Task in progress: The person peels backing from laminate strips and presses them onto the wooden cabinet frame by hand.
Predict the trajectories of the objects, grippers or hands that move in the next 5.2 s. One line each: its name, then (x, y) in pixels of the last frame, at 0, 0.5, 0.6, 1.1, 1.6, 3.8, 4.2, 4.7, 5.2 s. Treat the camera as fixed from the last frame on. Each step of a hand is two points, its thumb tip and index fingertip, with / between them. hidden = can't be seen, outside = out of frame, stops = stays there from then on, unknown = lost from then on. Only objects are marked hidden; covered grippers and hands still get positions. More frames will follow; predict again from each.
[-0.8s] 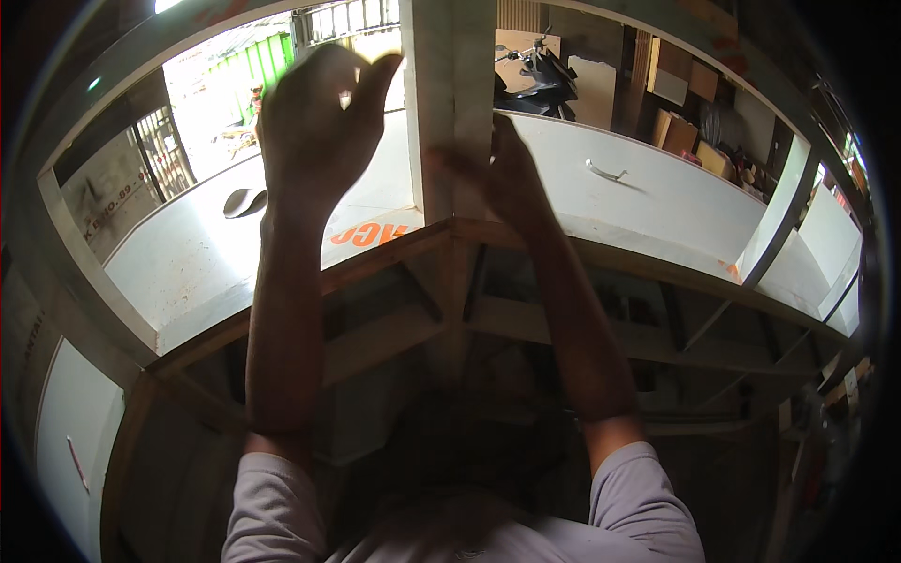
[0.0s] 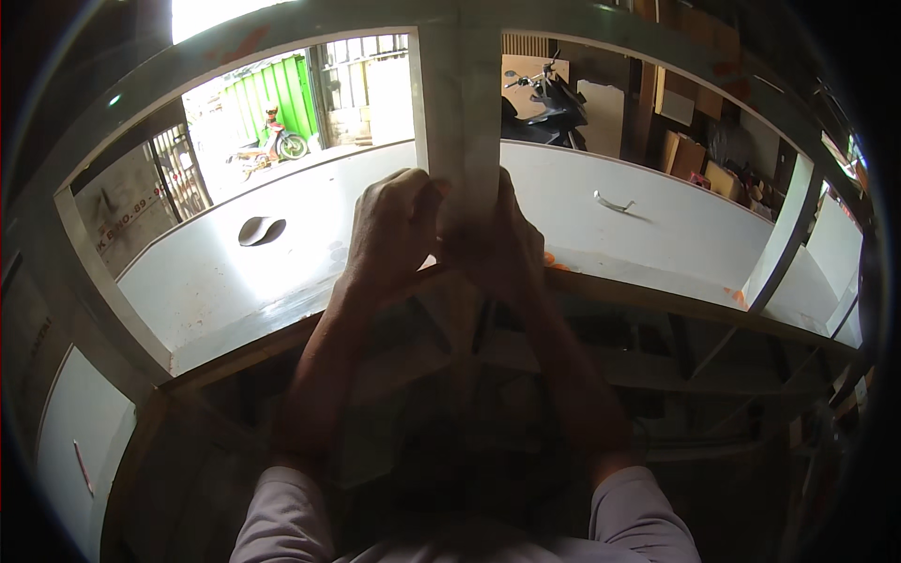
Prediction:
left hand: (443, 184)/(420, 206) (447, 226)/(419, 240) (449, 228)/(421, 240) (446, 249)/(423, 255) (446, 226)/(423, 237) (435, 245)/(416, 253) (434, 257)/(425, 260) (440, 253)/(423, 253) (443, 77)/(418, 65)
right hand: (436, 241)/(490, 172) (463, 239)/(491, 169) (463, 239)/(492, 170) (456, 248)/(491, 173) (454, 181)/(483, 165) (458, 227)/(489, 150) (458, 245)/(499, 164) stops

